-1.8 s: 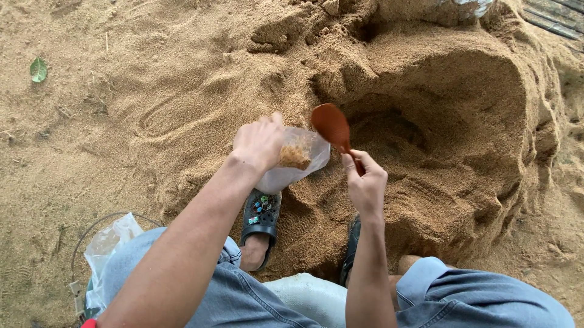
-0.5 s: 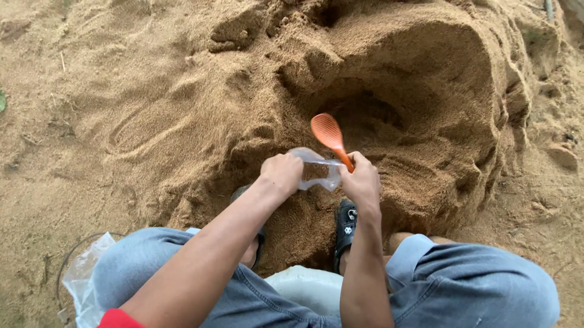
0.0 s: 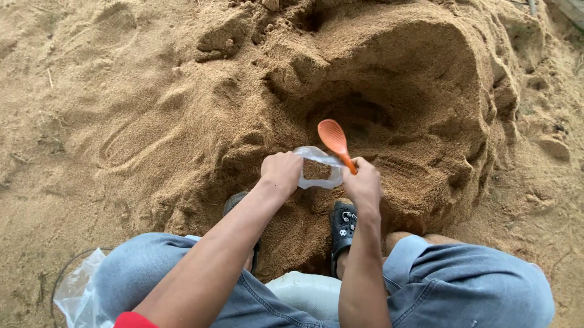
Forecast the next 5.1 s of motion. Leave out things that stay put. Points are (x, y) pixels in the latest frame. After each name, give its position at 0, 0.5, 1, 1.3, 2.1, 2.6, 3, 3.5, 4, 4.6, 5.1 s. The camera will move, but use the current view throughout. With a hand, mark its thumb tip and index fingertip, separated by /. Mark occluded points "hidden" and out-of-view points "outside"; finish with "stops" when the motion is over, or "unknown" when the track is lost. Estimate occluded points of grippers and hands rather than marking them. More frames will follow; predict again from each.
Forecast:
orange plastic rice paddle: (338, 146) (358, 142) (372, 130) (328, 118) (286, 190) (285, 168) (351, 168) (272, 186) (280, 181) (290, 181) (344, 165)
clear plastic bag of sawdust: (318, 169) (332, 162) (338, 160) (324, 163) stops
left hand: (289, 171)/(290, 172) (304, 166)/(300, 167) (311, 162)/(310, 167) (286, 143)/(278, 140) (245, 155)/(238, 158) (248, 151)/(240, 150) (250, 151)/(243, 156) (259, 153)/(253, 151) (260, 156)/(259, 156) (258, 153)/(254, 157) (259, 154)/(252, 161)
right hand: (343, 171)/(341, 169) (362, 167)/(362, 163) (365, 155)/(368, 157) (330, 150)/(321, 150) (287, 200)/(286, 204) (298, 183)/(292, 190) (356, 183)/(354, 187) (290, 201)/(287, 199) (285, 192)/(283, 191) (298, 201)/(293, 200) (359, 194)/(359, 184)

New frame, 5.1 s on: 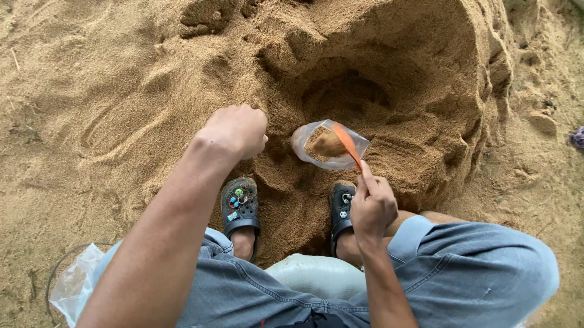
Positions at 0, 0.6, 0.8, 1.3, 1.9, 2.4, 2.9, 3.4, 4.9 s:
orange plastic rice paddle: (348, 145) (291, 182) (278, 173) (291, 160) (350, 142) (286, 177) (277, 167) (319, 162) (282, 168)
left hand: (260, 137)/(253, 144) (265, 143)/(261, 143) (269, 143)/(263, 141) (266, 136)/(259, 139) (265, 135)/(258, 140) (275, 139)/(273, 137) (271, 136)/(270, 137) (272, 140)/(266, 137) (279, 134)/(275, 138)
right hand: (364, 174)/(363, 165) (299, 193)/(296, 196) (280, 181)/(280, 182) (302, 175)/(297, 175) (363, 175)/(365, 162) (295, 190)/(296, 191) (282, 174)/(283, 175) (330, 181)/(324, 181) (289, 181)/(289, 179)

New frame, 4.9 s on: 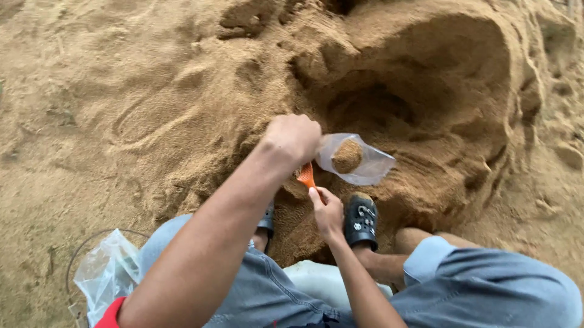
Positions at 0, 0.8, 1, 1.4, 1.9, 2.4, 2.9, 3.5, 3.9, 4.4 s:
orange plastic rice paddle: (306, 175) (318, 180) (309, 182) (301, 167) (320, 170) (378, 166) (313, 197) (303, 178) (371, 174) (308, 183)
left hand: (312, 143)/(307, 146) (304, 153)/(302, 150) (303, 156)/(301, 150) (293, 155)/(289, 152) (293, 153)/(285, 155) (299, 154)/(285, 156) (299, 152)/(289, 152) (300, 151)/(292, 149) (298, 155)/(286, 151) (299, 154)/(292, 155)
right hand: (312, 189)/(311, 187) (330, 202)/(325, 198) (316, 198)/(314, 195) (303, 175)/(302, 174) (330, 193)/(327, 191) (385, 207)/(385, 191) (323, 215)/(319, 214) (315, 190)/(310, 194) (382, 196)/(371, 200) (326, 207)/(324, 203)

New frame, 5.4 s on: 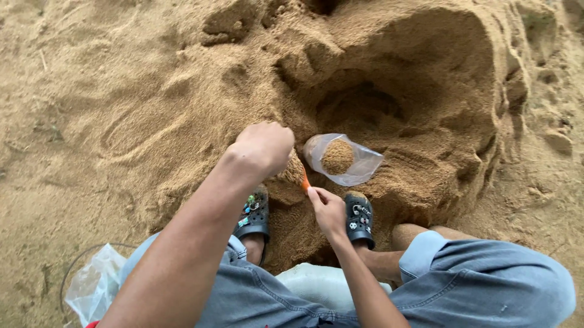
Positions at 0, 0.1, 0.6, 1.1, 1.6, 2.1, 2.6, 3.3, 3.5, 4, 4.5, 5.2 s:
orange plastic rice paddle: (300, 176) (307, 176) (357, 161) (304, 187) (305, 182) (307, 176) (359, 175) (302, 186) (293, 186) (281, 181) (325, 180) (363, 155)
right hand: (309, 189)/(307, 187) (321, 193)/(317, 190) (378, 191)/(377, 180) (314, 207)/(311, 203) (276, 190)/(277, 187) (316, 191)/(314, 188) (372, 196)/(370, 192) (309, 204)/(308, 198) (297, 200)/(296, 195) (283, 186)/(284, 186) (338, 199)/(337, 195) (362, 193)/(361, 187)

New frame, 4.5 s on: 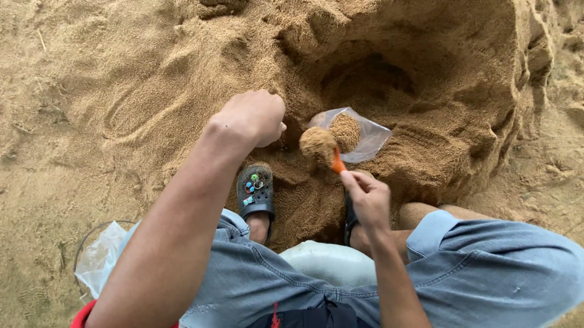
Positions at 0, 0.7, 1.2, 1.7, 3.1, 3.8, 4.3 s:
orange plastic rice paddle: (329, 155) (370, 128) (300, 138) (299, 139) (359, 134) (294, 134) (285, 162)
left hand: (279, 124)/(272, 128) (284, 132)/(275, 126) (285, 134)/(275, 135) (284, 129)/(275, 139) (289, 137)/(275, 136) stops
right hand: (343, 174)/(341, 171) (368, 168)/(367, 162) (310, 178)/(310, 154) (304, 166)/(303, 159) (379, 167)/(379, 155) (300, 169)/(303, 150) (293, 171)/(291, 167)

